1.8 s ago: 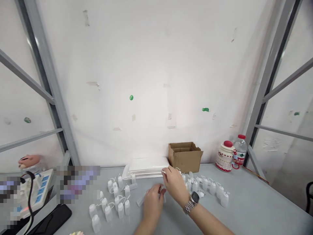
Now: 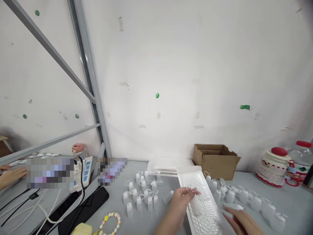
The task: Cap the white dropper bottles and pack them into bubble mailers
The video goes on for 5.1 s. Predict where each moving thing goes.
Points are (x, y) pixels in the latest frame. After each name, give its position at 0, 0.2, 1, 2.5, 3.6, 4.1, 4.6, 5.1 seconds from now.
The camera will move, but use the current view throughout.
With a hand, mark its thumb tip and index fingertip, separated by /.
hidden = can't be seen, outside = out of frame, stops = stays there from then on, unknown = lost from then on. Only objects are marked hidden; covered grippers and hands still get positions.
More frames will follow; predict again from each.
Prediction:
white bubble mailer: (202, 204) (202, 204) hidden (190, 214) (195, 216) (193, 214) (198, 219) (197, 219)
white dropper bottle: (230, 197) (230, 197) (230, 197) (230, 197) (230, 197) (229, 193) (201, 204) hidden

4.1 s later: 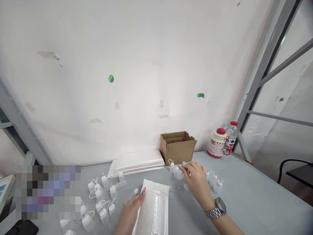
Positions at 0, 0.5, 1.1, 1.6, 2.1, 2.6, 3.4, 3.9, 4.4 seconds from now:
white bubble mailer: (153, 211) (157, 215) (156, 216) (153, 212) (148, 206) (154, 202) (154, 209) (153, 209) (154, 212)
white dropper bottle: (188, 174) (163, 194) hidden hidden hidden hidden hidden hidden hidden
white dropper bottle: (180, 174) hidden hidden (155, 173) (158, 171) stops
left hand: (146, 190)/(151, 193) (152, 194)/(160, 203) (152, 194)/(158, 199) (146, 189)/(150, 191) (141, 188)/(147, 183) (150, 193)/(152, 189) (155, 199)/(159, 200) (156, 203)/(157, 200) (157, 206)/(159, 200)
right hand: (180, 167)/(180, 171) (164, 182)/(165, 192) (158, 191)/(158, 198) (164, 185)/(158, 180) (150, 209)/(140, 207) (155, 199)/(152, 208) (163, 186)/(155, 182) (164, 185)/(154, 182) (164, 185)/(154, 192)

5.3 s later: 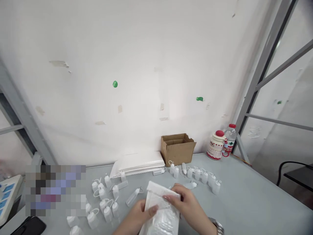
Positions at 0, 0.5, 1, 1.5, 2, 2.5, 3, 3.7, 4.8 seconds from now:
white bubble mailer: (161, 211) (199, 216) (239, 220) (279, 225) stops
small tethered bottle cap: (175, 191) (175, 191) (175, 191) (175, 191) (174, 188) (234, 178) hidden hidden hidden
white dropper bottle: (133, 197) hidden hidden hidden hidden hidden (137, 194) (148, 200) (144, 199)
left hand: (160, 208)/(163, 205) (150, 188)/(154, 193) (148, 187)/(153, 191) (150, 190)/(155, 195) (150, 190)/(155, 195) (151, 190)/(155, 195) (140, 193)/(140, 184) (149, 200)/(153, 190) (147, 196)/(149, 191)

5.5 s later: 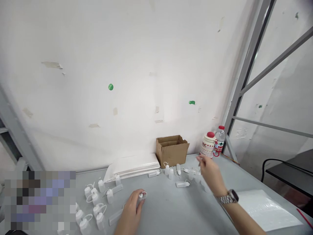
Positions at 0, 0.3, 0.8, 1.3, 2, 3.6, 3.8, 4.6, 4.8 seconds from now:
white dropper bottle: (139, 200) (140, 199) (140, 199) (136, 195) (134, 193) (134, 195) (134, 191) (156, 190) (156, 192)
white dropper bottle: (201, 161) (220, 162) (223, 169) stops
white bubble mailer: (133, 163) (133, 163) (133, 163) (133, 163) (133, 163) (156, 205) (156, 208) (156, 208) (153, 210)
left hand: (143, 198)/(145, 194) (142, 198)/(144, 193) (142, 198)/(144, 192) (138, 195)/(139, 185) (135, 193)/(133, 180) (132, 197)/(140, 193) (134, 190)/(136, 183) (139, 189)/(141, 188) (146, 197)/(146, 189)
right hand: (198, 159)/(197, 158) (217, 159)/(217, 161) (224, 165)/(224, 165) (225, 165)/(226, 162) (144, 165)/(148, 162) (174, 223)/(187, 230) (170, 210)/(177, 219) (160, 179)/(161, 191) (160, 181)/(159, 192)

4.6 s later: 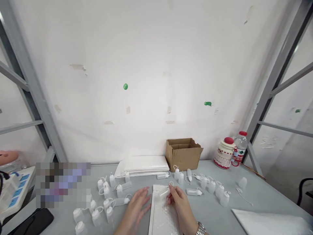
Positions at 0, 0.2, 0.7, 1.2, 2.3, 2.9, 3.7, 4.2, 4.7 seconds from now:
white bubble mailer: (164, 212) (160, 214) (160, 220) (157, 220) (153, 217) (155, 220) (156, 219) (156, 220) (156, 222)
white dropper bottle: (181, 178) (181, 178) (181, 178) (181, 178) (181, 178) (164, 201) hidden hidden hidden
white dropper bottle: (177, 174) (177, 174) (177, 174) (177, 174) (177, 174) (177, 174) (177, 176) (158, 196) (160, 203)
left hand: (147, 189)/(149, 188) (154, 199)/(154, 191) (158, 207)/(157, 200) (157, 208)/(156, 201) (149, 190)/(151, 194) (154, 195)/(158, 202) (152, 192)/(154, 199) (153, 193)/(156, 202) (154, 194)/(157, 206)
right hand: (170, 183)/(170, 195) (169, 185)/(168, 196) (170, 184)/(166, 183) (169, 194)/(165, 187) (180, 173)/(180, 175) (162, 190)/(164, 204) (177, 173)/(175, 170) (166, 187)/(160, 187) (159, 195)/(158, 202)

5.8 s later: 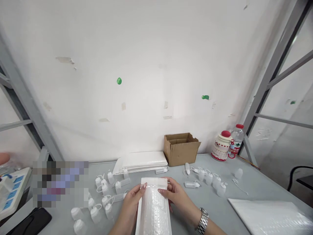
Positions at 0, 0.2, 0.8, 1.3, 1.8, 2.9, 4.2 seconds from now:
white bubble mailer: (154, 208) (156, 211) (150, 214) (180, 210) (292, 203) hidden hidden
right hand: (159, 189)/(159, 184) (161, 188)/(158, 188) (160, 199)/(154, 195) (198, 199)/(198, 203) outside/(275, 218) (148, 166)/(148, 159) (152, 159)/(148, 157)

